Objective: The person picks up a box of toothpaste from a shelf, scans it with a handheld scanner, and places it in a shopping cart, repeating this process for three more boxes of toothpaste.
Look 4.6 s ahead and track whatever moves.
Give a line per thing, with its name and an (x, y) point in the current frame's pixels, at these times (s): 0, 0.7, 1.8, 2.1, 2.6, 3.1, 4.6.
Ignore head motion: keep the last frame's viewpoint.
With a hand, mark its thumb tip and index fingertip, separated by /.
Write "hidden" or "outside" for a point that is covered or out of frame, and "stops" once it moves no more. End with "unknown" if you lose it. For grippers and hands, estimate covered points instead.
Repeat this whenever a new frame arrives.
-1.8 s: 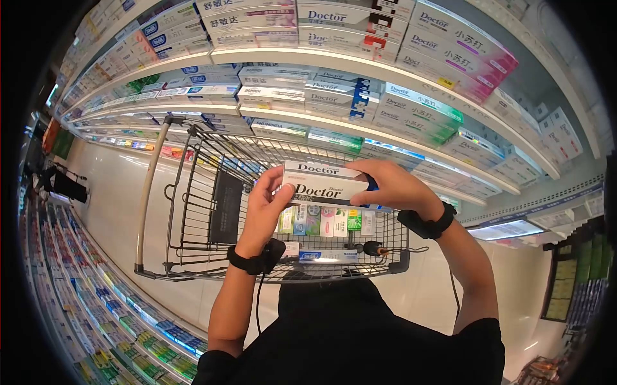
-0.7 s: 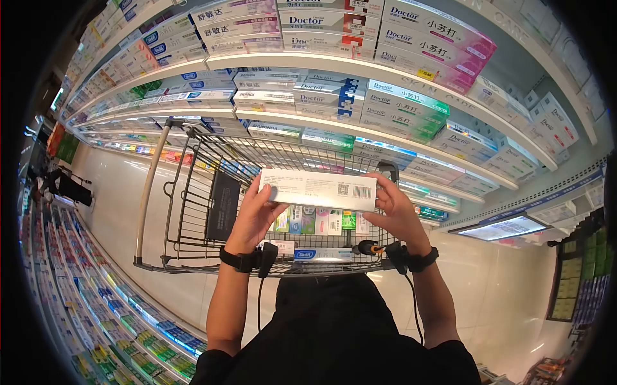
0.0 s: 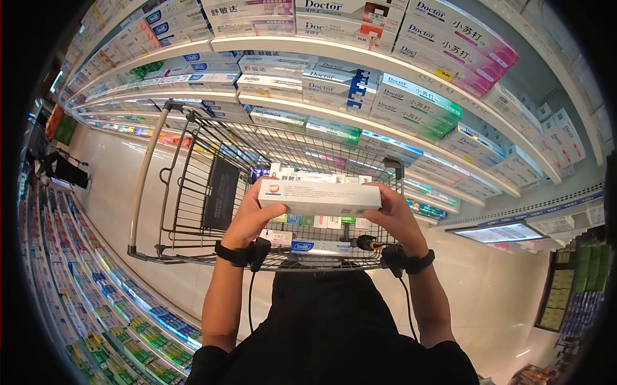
white and blue Doctor toothpaste box: (319, 196) (281, 178) (282, 168) (299, 174) (311, 186) (299, 178) (295, 232)
black handheld barcode scanner: (366, 243) (366, 243) (394, 184) (396, 204) (372, 210) (378, 227) hidden
left hand: (285, 207)/(283, 182) (256, 195)/(254, 187) (254, 179)/(258, 176) (267, 185)/(269, 178) (279, 197)/(279, 186) (270, 193)/(268, 181) (283, 251)/(286, 220)
right hand: (363, 219)/(362, 186) (360, 223)/(367, 216) (396, 222)/(403, 199) (380, 230)/(383, 225) (365, 238)/(367, 228) (378, 247)/(381, 230) (327, 247)/(318, 229)

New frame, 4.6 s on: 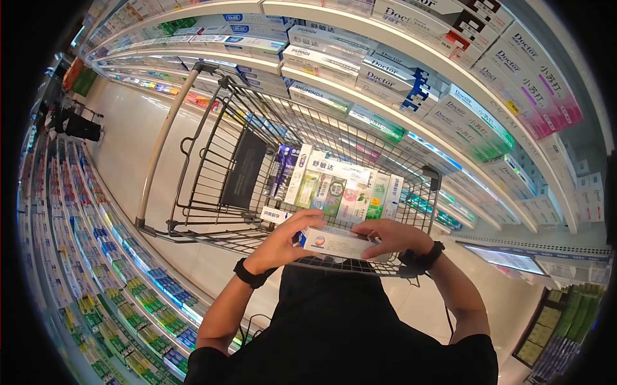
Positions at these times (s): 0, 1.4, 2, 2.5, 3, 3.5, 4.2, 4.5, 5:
white and blue Doctor toothpaste box: (337, 243) (330, 190) (330, 188) stops
white and blue Doctor toothpaste box: (397, 83) (397, 83) (397, 83) (397, 83) (397, 83) (382, 82) (390, 205) stops
left hand: (317, 256)/(326, 225) (288, 236)/(289, 221) (290, 236)/(292, 221) (290, 238)/(292, 225) (288, 238)/(289, 225) (288, 232)/(287, 216) (334, 189)/(348, 179) (332, 192)/(349, 184) (328, 191)/(353, 187)
right hand: (363, 258)/(353, 234) (326, 211)/(331, 211) (334, 193)/(325, 201) (330, 191)/(322, 199) (395, 84)/(403, 59) (398, 97)/(399, 80) (458, 224)/(458, 188) (444, 241)/(445, 208) (445, 233)/(441, 211)

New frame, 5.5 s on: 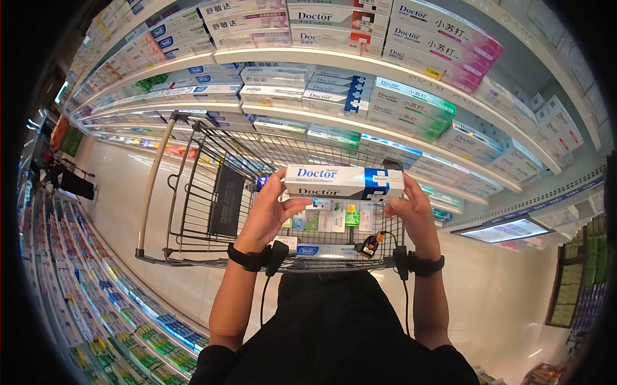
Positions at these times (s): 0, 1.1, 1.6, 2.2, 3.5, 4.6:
white and blue Doctor toothpaste box: (344, 183) (335, 187) (340, 192) (347, 199) (268, 191) (291, 182)
black handheld barcode scanner: (370, 244) (370, 244) (370, 244) (370, 244) (370, 244) (412, 183)
left hand: (276, 175)/(291, 170) (284, 182)/(285, 164) (303, 205)/(299, 174) (334, 208)/(328, 180) (231, 180)/(245, 183) (253, 181)/(263, 181)
right hand: (393, 201)/(397, 174) (385, 197)/(389, 170) (384, 200)/(384, 179) (368, 199)/(368, 177) (374, 230)/(377, 229) (411, 216)/(420, 203)

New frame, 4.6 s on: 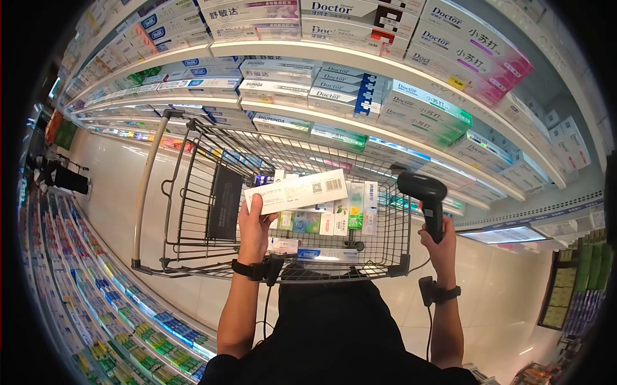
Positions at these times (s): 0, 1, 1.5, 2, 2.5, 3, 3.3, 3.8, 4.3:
white and blue Doctor toothpaste box: (296, 193) (306, 210) (287, 194) (294, 201) (318, 238) (306, 215) (309, 211) stops
black handheld barcode scanner: (425, 197) (378, 231) (380, 248) (376, 251) stops
left hand: (256, 194)/(266, 192) (266, 212)/(267, 206) (257, 204)/(255, 196) (264, 229)/(252, 205) (287, 245)/(295, 228) (279, 219)/(281, 208) (289, 208)/(288, 205) (292, 208)/(291, 200) (289, 206)/(282, 201)
right hand: (422, 232)/(432, 219) (376, 261)/(379, 247) (386, 260)/(390, 254) (379, 254)/(382, 252) (359, 218)/(344, 227) (331, 211)/(330, 214) (328, 208)/(331, 210) (330, 207)/(332, 206) (333, 212)/(337, 209)

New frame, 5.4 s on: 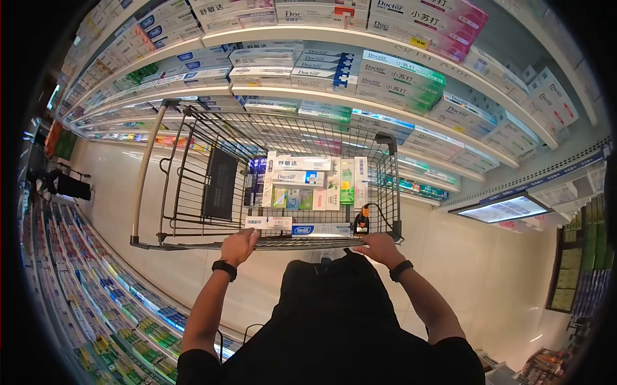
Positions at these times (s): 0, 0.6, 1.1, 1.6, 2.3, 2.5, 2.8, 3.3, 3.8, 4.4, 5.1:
white and green Doctor toothpaste box: (404, 70) (404, 70) (404, 70) (404, 70) (404, 70) (404, 70) (404, 70) (404, 70) (398, 69) (408, 131) (388, 237)
metal wire shopping cart: (275, 183) (280, 198) (300, 206) (316, 212) (321, 212) stops
left hand: (257, 235)/(251, 231) (274, 249)/(266, 252) (302, 269)/(294, 267) (316, 277)/(308, 278) (327, 280)/(322, 279) (329, 280)/(323, 279) (328, 280)/(322, 280) (329, 279)/(324, 276) (330, 278)/(324, 278) (334, 261)/(323, 243) (324, 236)/(338, 230)
right hand: (355, 250)/(363, 243) (373, 261)/(379, 255) (396, 274)/(401, 270) (368, 249)/(365, 232) (355, 237)/(352, 219) (348, 235)/(345, 219) (351, 231)/(346, 219) (447, 92)/(450, 79) (426, 87)/(429, 77) (451, 148)/(448, 138) (447, 232)/(432, 219)

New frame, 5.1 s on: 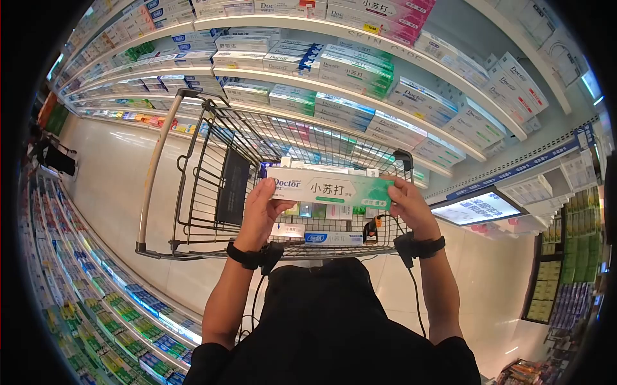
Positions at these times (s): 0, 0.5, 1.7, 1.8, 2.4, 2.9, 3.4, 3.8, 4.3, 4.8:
white and green Doctor toothpaste box: (330, 188) (328, 200) (321, 209) (321, 210) (319, 212) (323, 206) (309, 198) (286, 189) (280, 183) (300, 175)
black handheld barcode scanner: (371, 229) (371, 229) (371, 229) (371, 229) (371, 229) (371, 229) (371, 229) (370, 232) (373, 229) (460, 199)
left hand: (270, 179)/(284, 178) (265, 189)/(283, 190) (255, 198)/(274, 196) (256, 198)/(274, 197) (270, 211)/(270, 190) (279, 201)/(286, 197) (268, 193)/(272, 192) (246, 192)/(250, 191) (236, 188)/(242, 186) (253, 177)/(260, 172)
right hand: (389, 187)/(378, 181) (383, 209)/(376, 201) (382, 213)/(371, 202) (385, 210)/(371, 202) (377, 217)/(377, 200) (380, 215)/(387, 178) (380, 203)/(386, 201) (373, 224)/(379, 224) (380, 225)/(384, 225) (443, 232)/(445, 220)

